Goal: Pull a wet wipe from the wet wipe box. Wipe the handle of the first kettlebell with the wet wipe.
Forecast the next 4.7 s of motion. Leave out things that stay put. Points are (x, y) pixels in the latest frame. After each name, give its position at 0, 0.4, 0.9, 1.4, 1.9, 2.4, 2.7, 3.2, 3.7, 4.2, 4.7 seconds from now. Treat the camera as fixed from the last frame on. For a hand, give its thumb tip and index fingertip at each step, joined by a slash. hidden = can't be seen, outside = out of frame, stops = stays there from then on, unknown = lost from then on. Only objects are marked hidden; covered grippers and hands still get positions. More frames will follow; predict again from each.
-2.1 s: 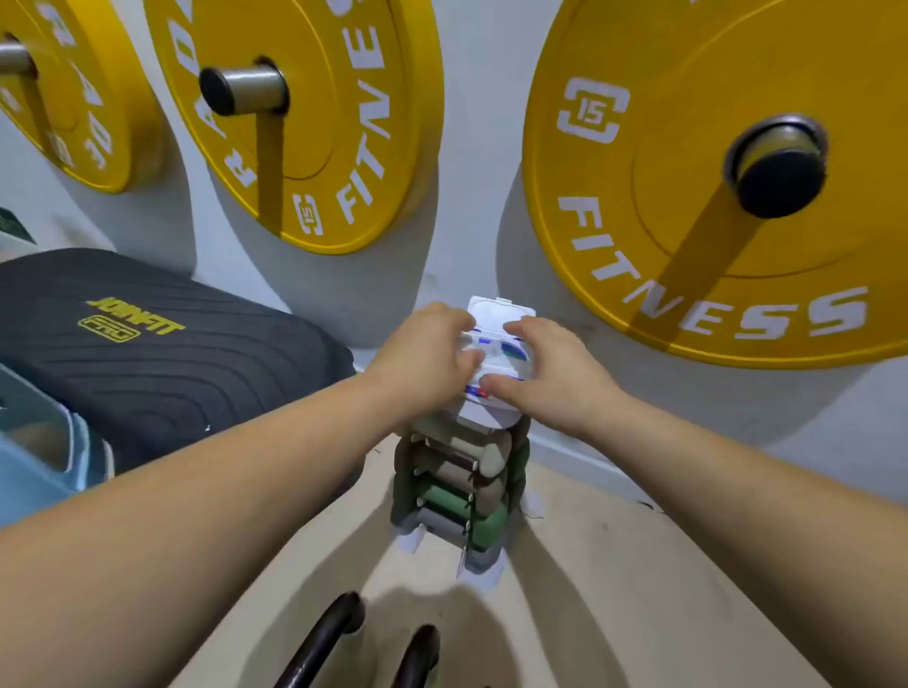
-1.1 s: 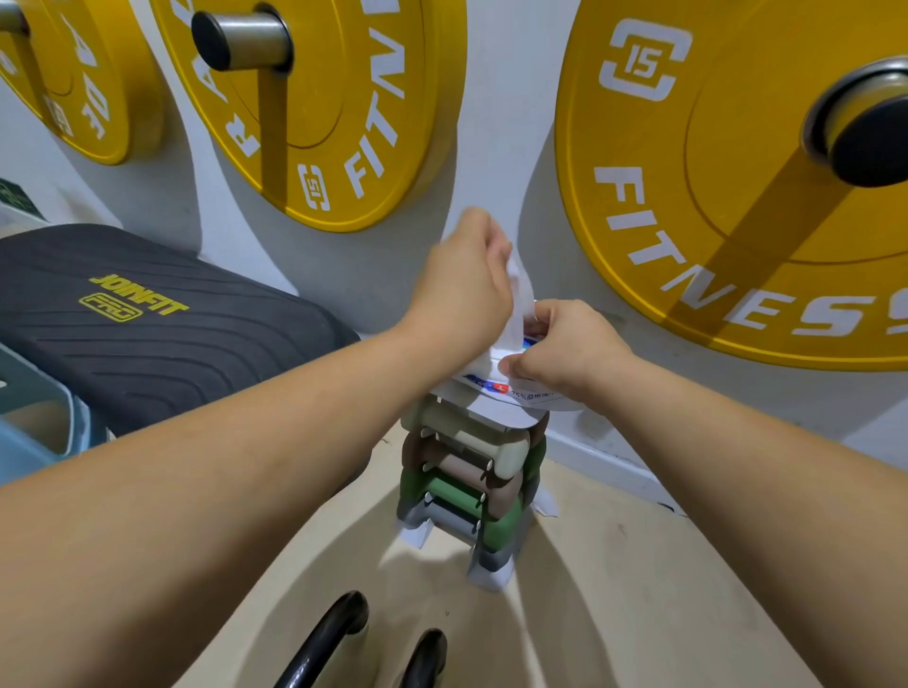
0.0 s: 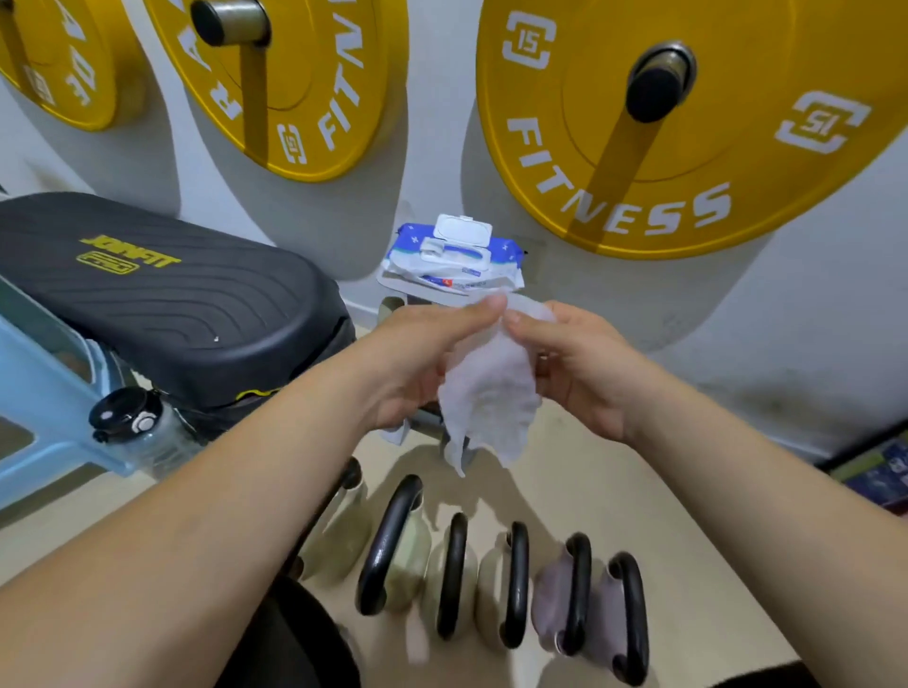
white wet wipe: (491, 380) (507, 382) (450, 378) (265, 487) (326, 477) (334, 477) (306, 519) (337, 480) (326, 494) (295, 550) (310, 528)
left hand: (503, 313)/(508, 336) (521, 351)/(528, 349) (479, 314)/(493, 327) (259, 447)/(266, 462) (326, 499)/(333, 470) (338, 484)/(329, 480) (310, 537)/(298, 500) (331, 499)/(319, 467) (325, 500)/(312, 497) (304, 549)/(291, 529) (312, 552)/(296, 506)
right hand: (505, 319)/(506, 328) (522, 299)/(506, 325) (487, 322)/(494, 354) (326, 421)/(351, 451) (336, 459)/(329, 465) (333, 463)/(331, 452) (330, 462)/(330, 451) (332, 465)/(332, 455) (311, 475)/(344, 473) (310, 478)/(335, 460) (315, 471)/(340, 466)

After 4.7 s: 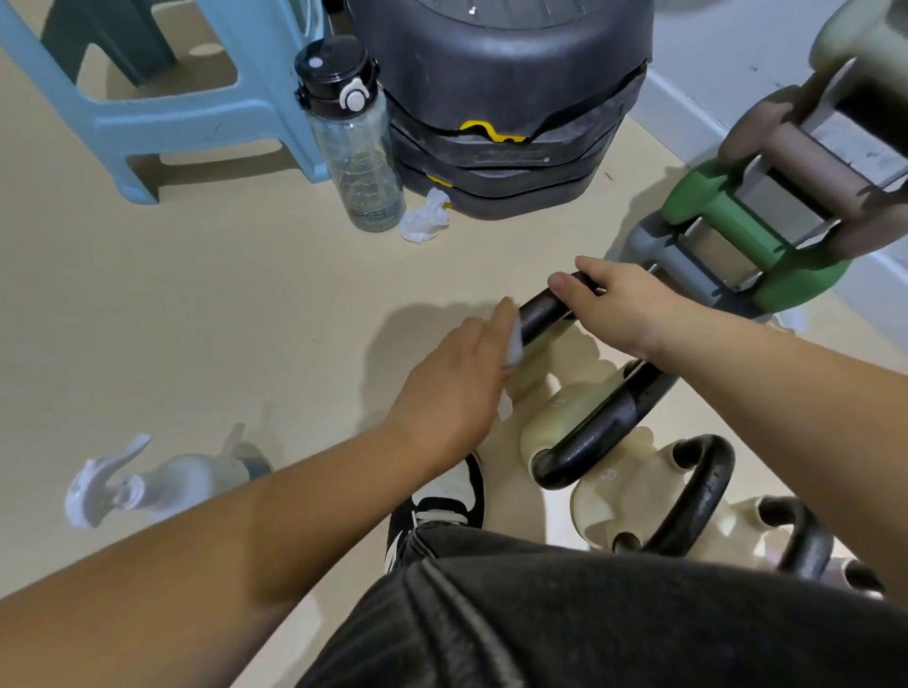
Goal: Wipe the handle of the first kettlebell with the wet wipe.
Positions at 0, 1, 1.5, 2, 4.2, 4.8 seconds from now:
white wet wipe: (512, 343) (525, 391) (550, 317) (512, 347) (530, 369) (547, 319)
left hand: (503, 374)/(506, 306) (559, 298)/(542, 280) (544, 328)/(539, 264) (491, 384)/(503, 302) (568, 295)/(583, 251) (512, 358)/(555, 279)
right hand: (553, 271)/(573, 283) (561, 257)/(574, 296) (565, 267)/(575, 296) (558, 279)/(577, 282) (631, 231)/(584, 289) (629, 227)/(590, 288)

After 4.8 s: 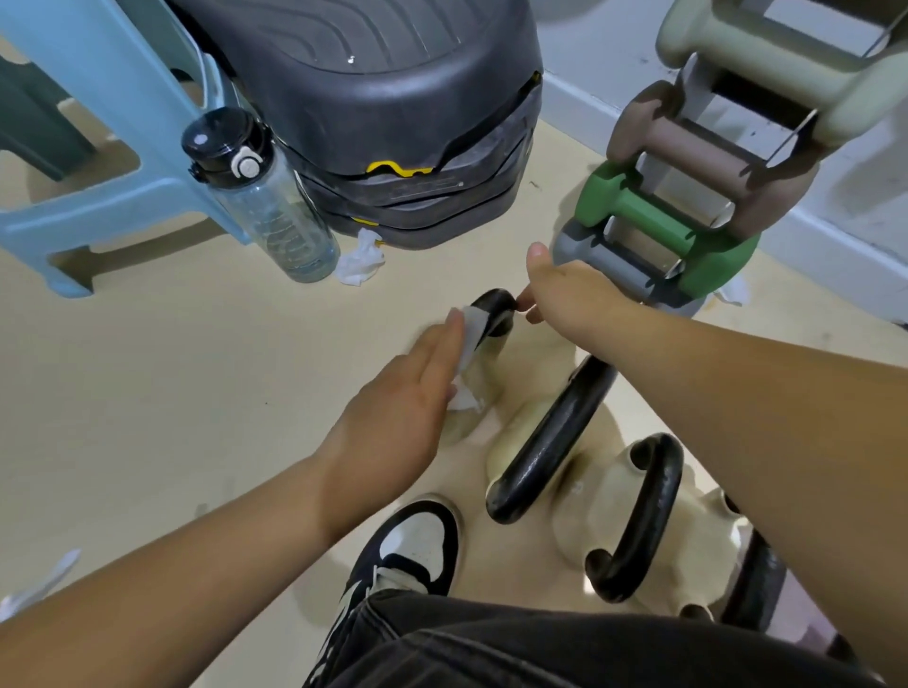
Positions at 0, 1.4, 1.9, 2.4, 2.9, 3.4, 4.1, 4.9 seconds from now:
white wet wipe: (468, 352) (466, 346) (465, 425) (426, 388) (491, 401) (439, 368) (436, 379) (377, 326)
left hand: (442, 396)/(466, 312) (468, 365)/(461, 331) (480, 320)/(470, 330) (437, 425)/(416, 369) (481, 318)/(474, 296) (438, 430)/(417, 358) (439, 397)/(452, 385) (352, 273)/(379, 279)
right hand: (536, 243)/(519, 305) (488, 296)/(491, 324) (495, 292)/(481, 292) (458, 296)/(476, 300) (508, 289)/(480, 290) (463, 289)/(484, 316) (475, 284)/(482, 315) (452, 287)/(463, 305)

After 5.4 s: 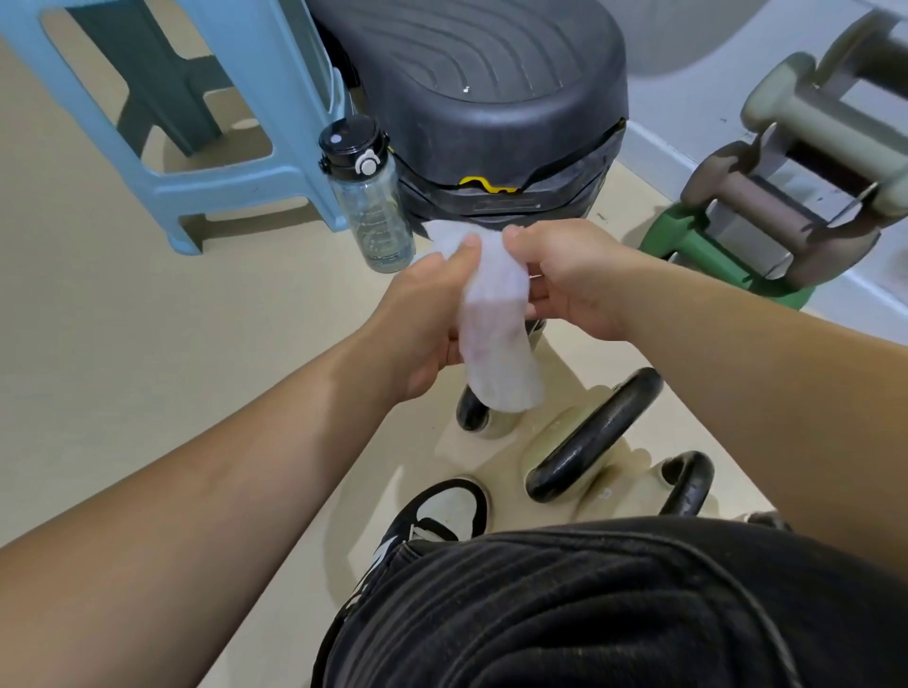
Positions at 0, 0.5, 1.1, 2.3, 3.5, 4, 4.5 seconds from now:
white wet wipe: (492, 315) (498, 328) (517, 330) (518, 329) (542, 341) (544, 308) (554, 312)
left hand: (475, 250)/(495, 270) (462, 315)/(451, 316) (539, 311)/(522, 356) (506, 356)/(494, 342) (491, 405)/(541, 319) (540, 321)/(514, 312) (515, 348)/(532, 302)
right hand: (502, 236)/(496, 255) (546, 300)/(544, 295) (555, 295)/(539, 272) (540, 274)/(531, 296) (595, 290)/(581, 306) (572, 291)/(564, 291) unknown

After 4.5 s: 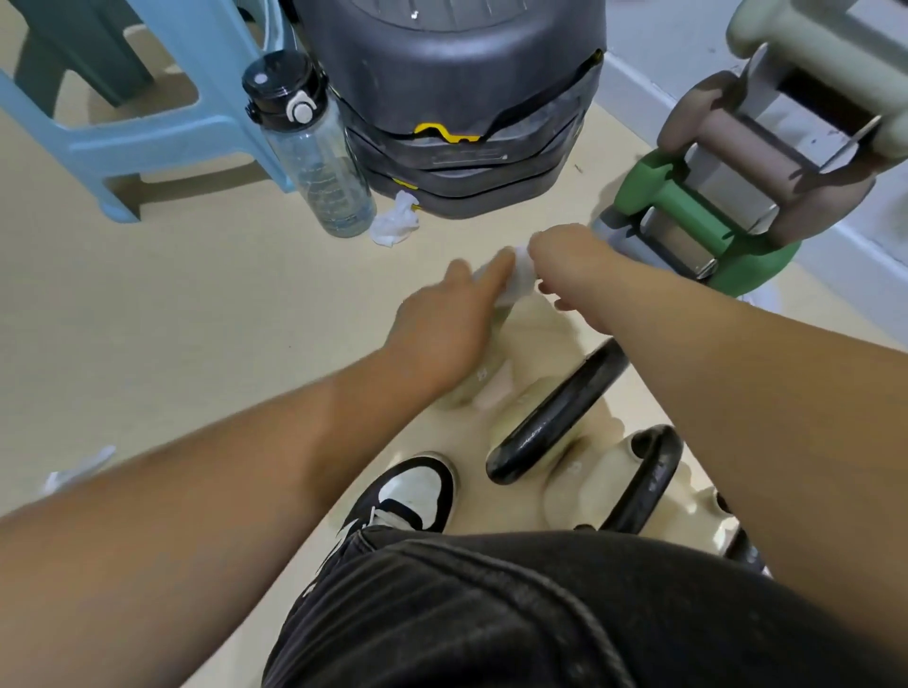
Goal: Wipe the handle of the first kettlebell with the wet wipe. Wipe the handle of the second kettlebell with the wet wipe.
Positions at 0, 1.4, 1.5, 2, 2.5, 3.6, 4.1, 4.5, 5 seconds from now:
white wet wipe: (516, 278) (523, 278) (539, 316) (595, 339) (613, 390) (600, 358) (553, 457) (608, 363) (599, 392)
left hand: (475, 320)/(493, 267) (666, 218)/(633, 221) (663, 256)/(637, 253) (599, 372)/(595, 355) (590, 410)/(592, 361) (582, 391)/(576, 350) (541, 487)/(534, 409) (604, 380)/(602, 317) (599, 422)/(580, 331)

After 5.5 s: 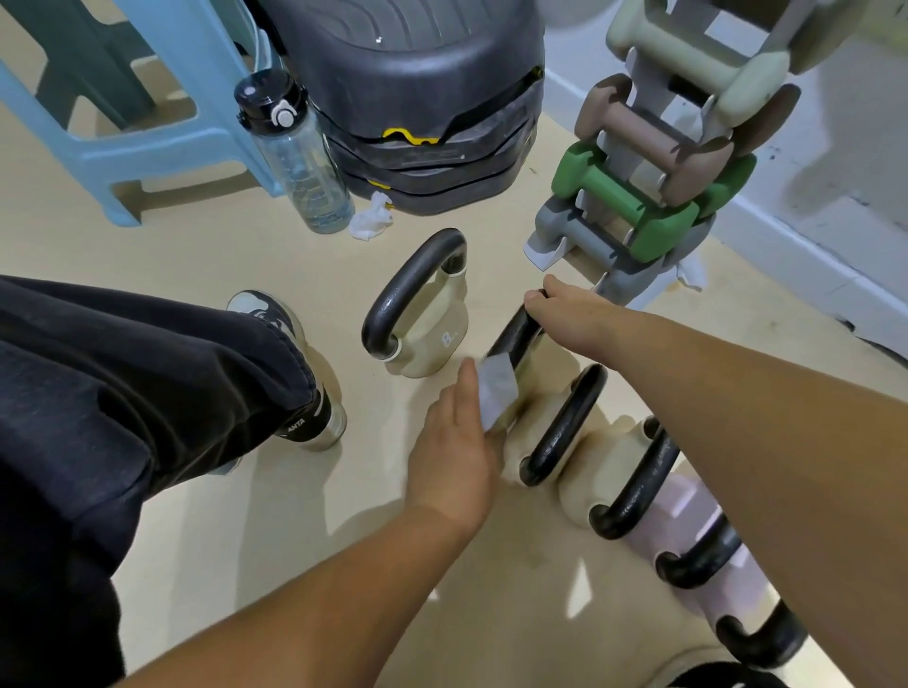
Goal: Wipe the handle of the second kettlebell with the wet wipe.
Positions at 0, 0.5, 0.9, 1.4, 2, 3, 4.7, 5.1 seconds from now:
white wet wipe: (494, 387) (508, 332) (527, 329) (523, 311) (491, 390) (496, 346) (528, 360) (543, 312)
left hand: (491, 427)/(466, 359) (493, 415)/(507, 325) (525, 345)/(527, 305) (527, 326)/(528, 342) (494, 413)/(470, 365) (485, 363)/(481, 326) (539, 309)/(540, 315) (534, 320)/(527, 298)
right hand: (537, 292)/(545, 312) (543, 287)/(542, 287) (542, 293)/(540, 306) (528, 293)/(533, 306) (518, 288)/(532, 296) (525, 289)/(535, 308) (593, 249)/(595, 255) (555, 258)/(547, 293)

